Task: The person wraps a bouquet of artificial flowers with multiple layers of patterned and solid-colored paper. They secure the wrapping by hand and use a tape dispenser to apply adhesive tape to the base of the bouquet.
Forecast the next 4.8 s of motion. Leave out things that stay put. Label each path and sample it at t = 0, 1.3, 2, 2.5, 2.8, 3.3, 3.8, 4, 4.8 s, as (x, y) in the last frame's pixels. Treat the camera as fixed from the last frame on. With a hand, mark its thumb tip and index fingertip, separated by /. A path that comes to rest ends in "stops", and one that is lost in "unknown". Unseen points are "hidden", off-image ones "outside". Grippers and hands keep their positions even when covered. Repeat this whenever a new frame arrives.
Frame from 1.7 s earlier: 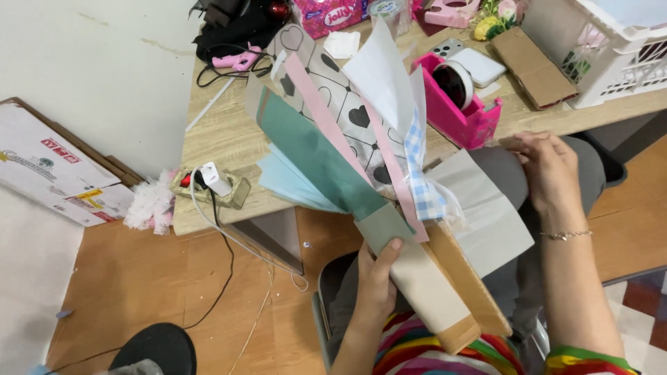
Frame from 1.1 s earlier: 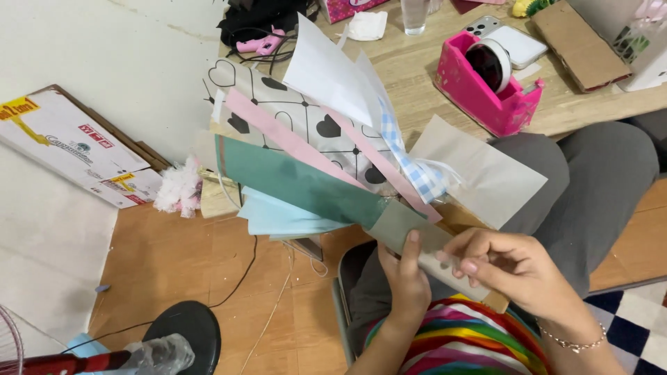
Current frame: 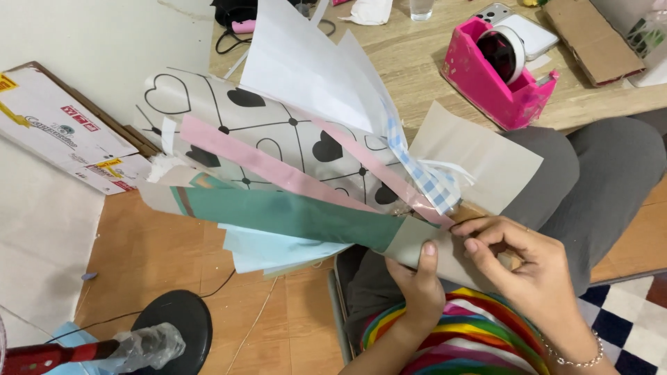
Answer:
paper-wrapped bouquet with cardboard base: (349, 190) (349, 191) (336, 216) (348, 204) (368, 176) (367, 175) (370, 177) (375, 180) (351, 182)
strip of clear tape: (429, 214) (431, 219) (444, 244) (450, 230) (461, 217) (444, 220) (434, 221) (436, 223) (427, 219)
left hand: (429, 244)/(406, 218) (425, 244)/(403, 222) (455, 268)/(435, 238) (442, 255)/(418, 229) (426, 238)/(407, 217) (427, 237)/(403, 213) (424, 235)/(404, 213) (427, 237)/(407, 216) (413, 235)/(393, 214)
right hand: (469, 243)/(471, 256) (475, 245)/(484, 263) (462, 254)/(474, 267) (474, 247)/(477, 256) (506, 240)/(490, 228) (481, 252)/(470, 238) (458, 261)/(464, 261) (464, 275)/(472, 275) (463, 242)/(462, 244)

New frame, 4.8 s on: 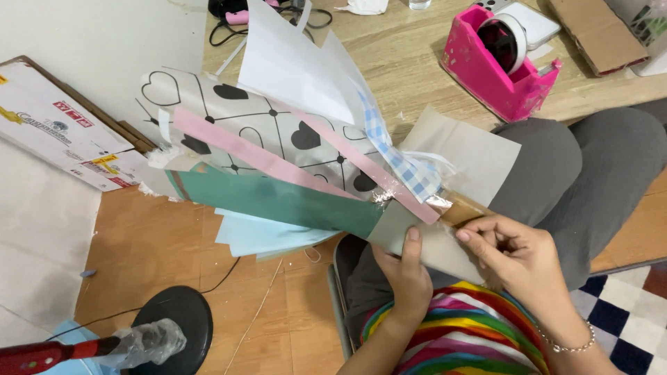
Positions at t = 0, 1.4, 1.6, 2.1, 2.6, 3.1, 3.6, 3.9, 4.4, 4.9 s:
paper-wrapped bouquet with cardboard base: (349, 177) (390, 158) (400, 156) (376, 151) (317, 123) (380, 82) (399, 83) (413, 85) (435, 102) (430, 103)
strip of clear tape: (427, 214) (454, 208) (461, 207) hidden hidden hidden hidden hidden hidden hidden
left hand: (413, 230)/(392, 209) (441, 225)/(414, 200) (447, 224)/(423, 198) (423, 214)/(402, 187) (366, 177)/(348, 158) (412, 143)/(407, 119) (445, 134)/(425, 116) (464, 153)/(443, 123) (465, 187)/(405, 119) (451, 170)/(417, 133)
right hand: (464, 237)/(462, 239) (472, 232)/(503, 243) (483, 233)/(512, 248) (506, 217)/(512, 221) (540, 204)/(520, 204) (568, 211)/(526, 186) (555, 218)/(523, 189) (548, 214)/(518, 193) (531, 224)/(509, 215) (533, 228)/(512, 226)

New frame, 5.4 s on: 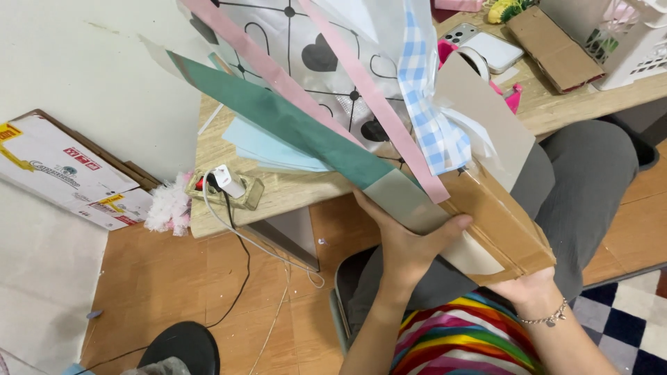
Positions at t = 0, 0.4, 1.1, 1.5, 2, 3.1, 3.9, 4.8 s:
paper-wrapped bouquet with cardboard base: (386, 138) (370, 153) (324, 173) (353, 171) (359, 167) (356, 176) (365, 185) (407, 166)
strip of clear tape: hidden hidden hidden hidden (509, 101) (443, 215) (438, 211) hidden
left hand: (468, 225)/(365, 166) (422, 198)/(380, 175) (362, 204)/(340, 183) (397, 203)/(372, 181) (397, 201)/(373, 179) (411, 211)/(379, 190) (428, 220)/(390, 201) (431, 218)/(416, 198)
right hand: (508, 248)/(488, 253) (496, 227)/(474, 241) (557, 155)/(538, 158) (487, 87)/(498, 110) (525, 94)/(522, 107) (466, 238)/(465, 238) (447, 221)/(489, 246) (585, 197)/(577, 193)

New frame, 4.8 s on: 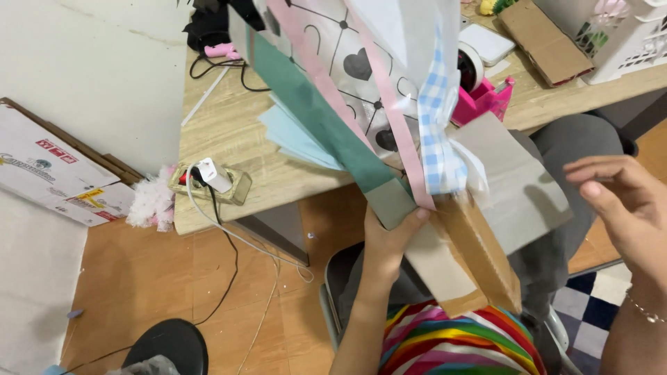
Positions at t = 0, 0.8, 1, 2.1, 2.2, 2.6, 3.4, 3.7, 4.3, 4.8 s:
paper-wrapped bouquet with cardboard base: (401, 156) (449, 162) (464, 161) (438, 149) (438, 151) (434, 155) (431, 159) (435, 158) (422, 173) (422, 209)
left hand: (425, 209)/(409, 188) (458, 223)/(440, 189) (471, 219)/(440, 184) (487, 245)/(484, 200) (479, 236)/(470, 181) (478, 225)/(471, 178) (475, 217)/(481, 189) (481, 220)/(487, 186) (501, 222)/(500, 186) (504, 275)/(501, 212)
right hand: (576, 187)/(567, 183) (555, 212)/(556, 189) (533, 221)/(544, 200) (476, 227)/(467, 208) (473, 231)/(460, 210) (528, 267)/(548, 267) (508, 292)/(511, 291) (534, 345)/(533, 349) (575, 263)/(559, 263) (608, 230)/(575, 225)

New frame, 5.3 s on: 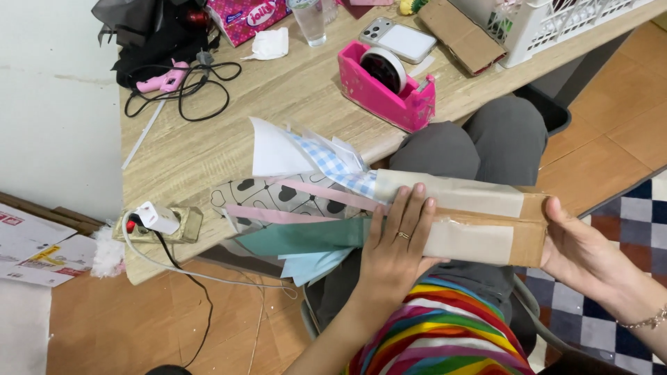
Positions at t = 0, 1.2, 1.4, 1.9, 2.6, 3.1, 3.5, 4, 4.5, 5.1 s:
strip of clear tape: hidden hidden hidden hidden hidden hidden hidden hidden (422, 83) (447, 93)
left hand: (447, 260)/(432, 201) (436, 240)/(442, 214) (436, 243)/(444, 219) (439, 257)/(440, 221) (440, 262)/(439, 218) (447, 256)/(432, 211) (446, 253)/(425, 203) stops
right hand: (548, 198)/(513, 196) (519, 213)/(496, 217) (516, 217)/(500, 217) (515, 213)/(494, 214) (515, 211)/(496, 213) (536, 209)/(547, 220) (534, 201)/(558, 184) (426, 74)/(431, 80) (418, 74)/(430, 75) (465, 98)/(490, 93)

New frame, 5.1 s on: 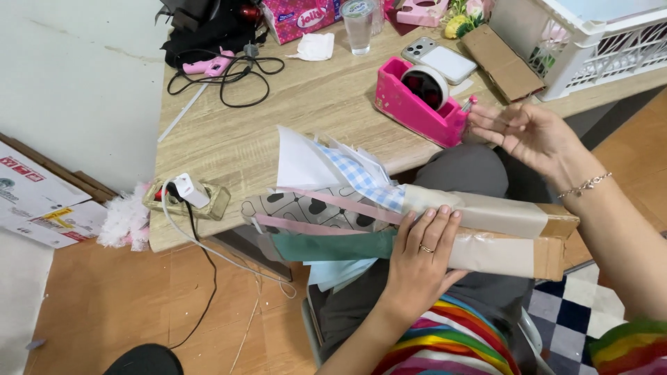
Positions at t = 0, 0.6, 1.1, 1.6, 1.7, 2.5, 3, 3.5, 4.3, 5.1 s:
strip of clear tape: (488, 118) (483, 131) (474, 103) (473, 212) (467, 235) (458, 228) (455, 228) (463, 230) (475, 241) (473, 240)
left hand: (467, 270)/(456, 215) (468, 272)/(457, 216) (468, 273)/(458, 218) (464, 273)/(456, 218) (464, 273)/(456, 218) (471, 276)/(451, 203) (470, 270)/(447, 223) (469, 272)/(444, 224) (473, 287)/(458, 246) (454, 239)/(455, 238)
right hand: (505, 125)/(531, 124) (483, 139)/(480, 131) (496, 113)/(491, 123) (484, 211)/(482, 216) (479, 241)/(478, 241) (468, 229)/(471, 228) (465, 228)/(480, 227) (483, 234)/(526, 231) (489, 136)/(491, 133) (470, 101)/(489, 105)

